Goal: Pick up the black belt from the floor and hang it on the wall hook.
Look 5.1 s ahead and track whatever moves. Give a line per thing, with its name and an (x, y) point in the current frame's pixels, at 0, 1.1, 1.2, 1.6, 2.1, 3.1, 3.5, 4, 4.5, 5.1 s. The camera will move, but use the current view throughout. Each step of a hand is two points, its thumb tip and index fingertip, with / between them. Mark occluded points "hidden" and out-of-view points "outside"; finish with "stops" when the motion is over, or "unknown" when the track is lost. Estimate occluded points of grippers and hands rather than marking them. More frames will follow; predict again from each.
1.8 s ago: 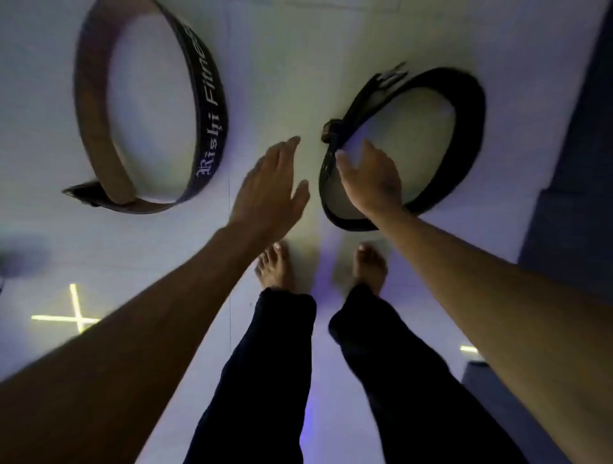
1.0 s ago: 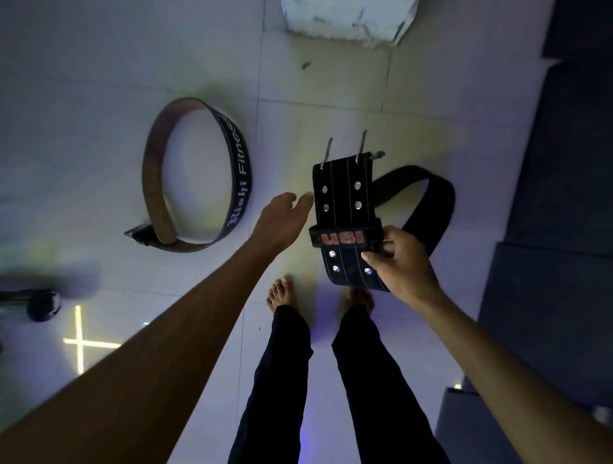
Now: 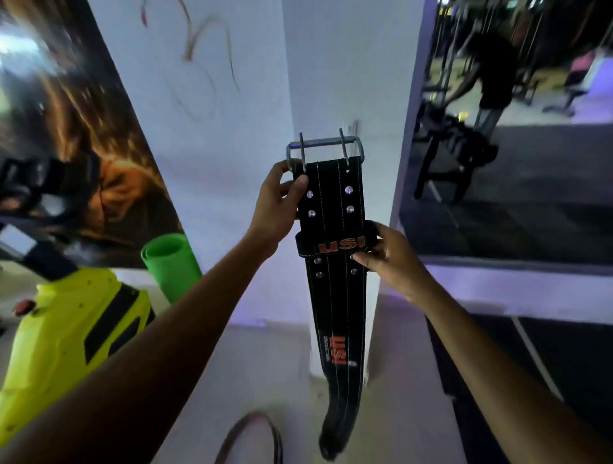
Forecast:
black USI weightlifting belt: (339, 301) (348, 160) (353, 159) (346, 173) (349, 160) (357, 163) (359, 174) (374, 171) (376, 178) (369, 200)
left hand: (303, 181)/(305, 171) outside outside outside outside outside (338, 86)/(339, 69) (356, 212)/(359, 207) (355, 251)/(363, 240) outside
right hand: (356, 260)/(352, 235) (383, 1)/outside (373, 63)/(377, 47) (341, 229)/(350, 215) (344, 207)/(353, 202) outside outside outside outside outside

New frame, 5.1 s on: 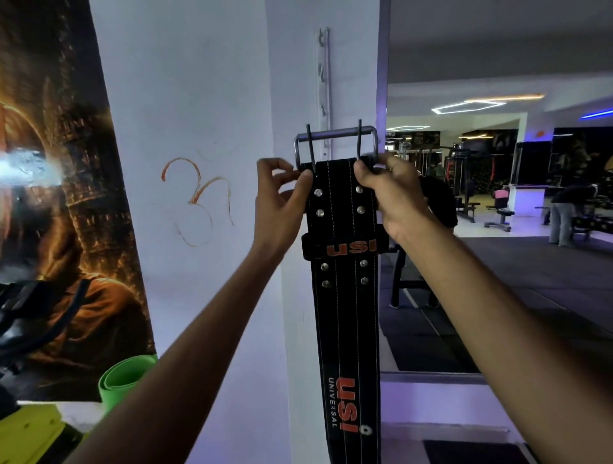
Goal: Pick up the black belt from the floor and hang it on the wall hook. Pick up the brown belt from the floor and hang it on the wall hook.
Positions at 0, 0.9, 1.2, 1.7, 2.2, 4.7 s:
black USI weightlifting belt: (348, 340) (357, 262) (321, 232) (316, 225) (321, 229) hidden
left hand: (307, 173)/(293, 170) (318, 169)/(320, 160) (311, 153)/(313, 146) (311, 161)/(313, 154) (314, 151)/(302, 151) outside
right hand: (354, 166)/(361, 158) (354, 164)/(350, 158) (342, 150)/(338, 145) (338, 157)/(336, 152) (339, 150)/(351, 143) outside

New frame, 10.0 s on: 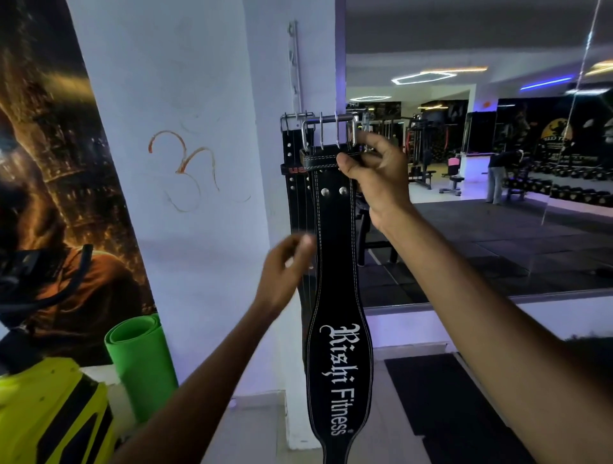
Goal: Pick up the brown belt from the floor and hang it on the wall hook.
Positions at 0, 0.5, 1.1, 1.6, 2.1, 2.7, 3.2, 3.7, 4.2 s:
brown and black Rishi Fitness belt: (338, 330) (351, 336) (365, 296) (319, 229) (306, 191) (303, 176) stops
left hand: (314, 239)/(321, 247) (324, 156)/(321, 142) (333, 144)/(335, 133) (304, 114)/(302, 100) (294, 94)/(293, 81) (291, 69)/(286, 57) (289, 65)/(289, 62) (288, 68)/(287, 73) (289, 66)/(286, 74)
right hand: (342, 165)/(356, 140) (354, 168)/(367, 142) (358, 139)/(360, 125) (320, 113)/(322, 102) (307, 92)/(309, 83) (302, 70)/(304, 59) (298, 65)/(302, 58) (298, 63)/(303, 67) (296, 64)/(303, 73)

